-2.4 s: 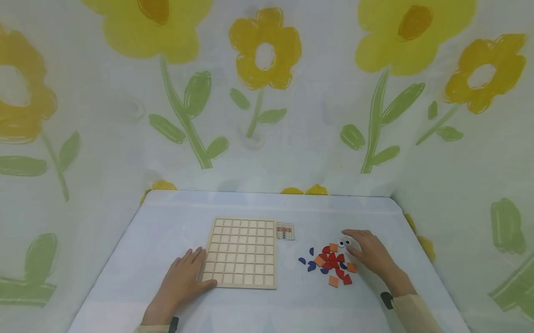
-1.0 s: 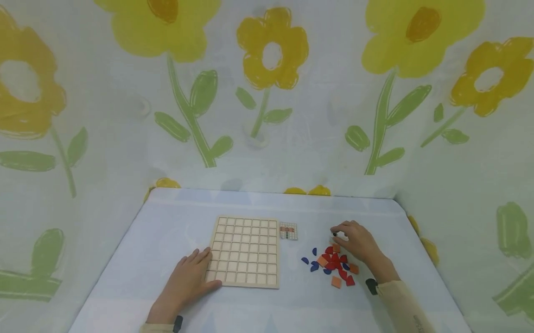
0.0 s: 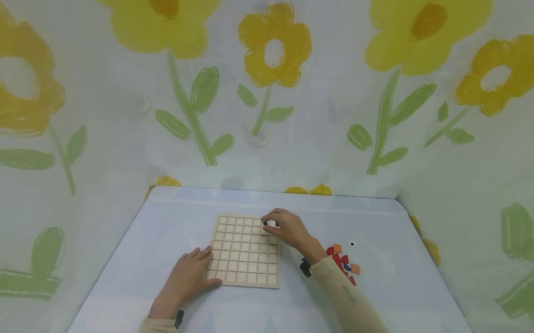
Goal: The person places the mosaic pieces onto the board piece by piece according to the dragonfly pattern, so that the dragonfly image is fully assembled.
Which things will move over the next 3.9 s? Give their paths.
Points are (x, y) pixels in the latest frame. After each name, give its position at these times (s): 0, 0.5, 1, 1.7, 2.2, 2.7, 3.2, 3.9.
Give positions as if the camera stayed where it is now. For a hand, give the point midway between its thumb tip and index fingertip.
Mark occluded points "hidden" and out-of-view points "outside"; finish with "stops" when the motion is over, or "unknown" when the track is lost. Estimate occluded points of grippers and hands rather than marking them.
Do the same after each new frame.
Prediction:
white eye piece with black pupil: (265, 223) (244, 221) (239, 225) stops
right hand: (261, 226) (239, 225) (234, 228) (234, 230) (234, 230) (238, 225) (254, 222) (302, 225)

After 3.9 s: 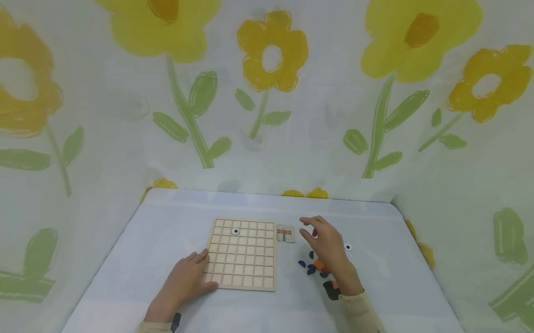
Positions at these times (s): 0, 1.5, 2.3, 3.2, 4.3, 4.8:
white eye piece with black pupil: (348, 247) (348, 247) (347, 247) (343, 245) (289, 234) (263, 231)
right hand: (299, 228) (351, 249) (347, 250) (342, 250) (287, 239) (260, 235)

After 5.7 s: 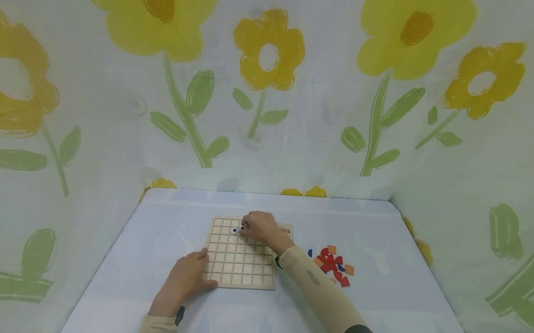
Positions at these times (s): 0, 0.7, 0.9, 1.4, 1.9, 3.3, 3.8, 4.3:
right hand: (239, 231) (239, 231) (239, 231) (242, 228) (256, 220) (324, 251) (323, 254) (320, 250)

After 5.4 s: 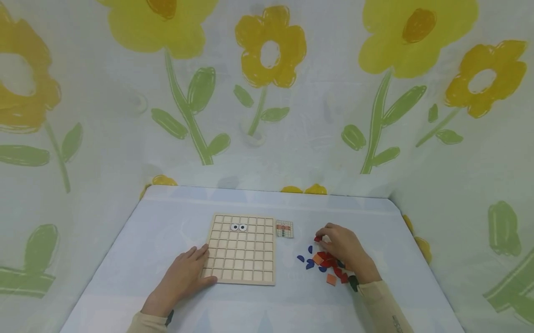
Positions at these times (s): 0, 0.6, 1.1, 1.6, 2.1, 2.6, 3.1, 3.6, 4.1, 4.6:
red quarter-circle piece: (318, 239) (273, 231) (249, 222) (237, 227) (234, 233) stops
right hand: (316, 244) (271, 234) (247, 225) (234, 231) (230, 238) (230, 240) (229, 240) (230, 240) (236, 239) (264, 237)

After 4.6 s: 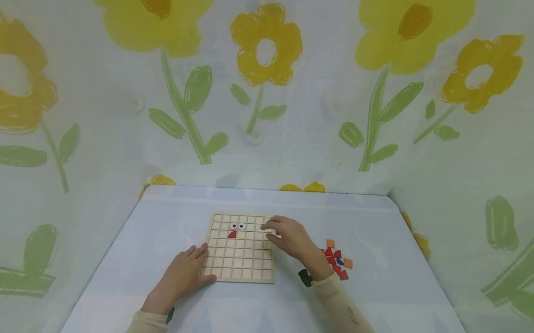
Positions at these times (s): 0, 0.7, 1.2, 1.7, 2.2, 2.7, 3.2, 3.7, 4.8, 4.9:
right hand: (263, 235) (327, 248) (330, 259) (328, 263) (326, 261) (325, 260) (325, 259) (319, 253) stops

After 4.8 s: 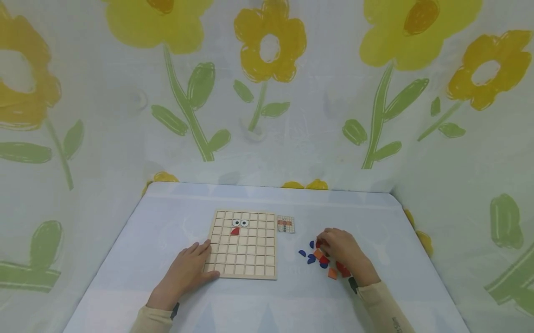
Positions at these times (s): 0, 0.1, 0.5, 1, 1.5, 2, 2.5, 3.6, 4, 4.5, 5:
red quarter-circle piece: (320, 243) (320, 242) (322, 243) (321, 241) (322, 240) (296, 227) (257, 227) (242, 231) stops
right hand: (318, 247) (319, 248) (318, 244) (317, 247) (318, 245) (293, 230) (254, 229) (237, 233) (238, 236) (265, 230) (319, 243)

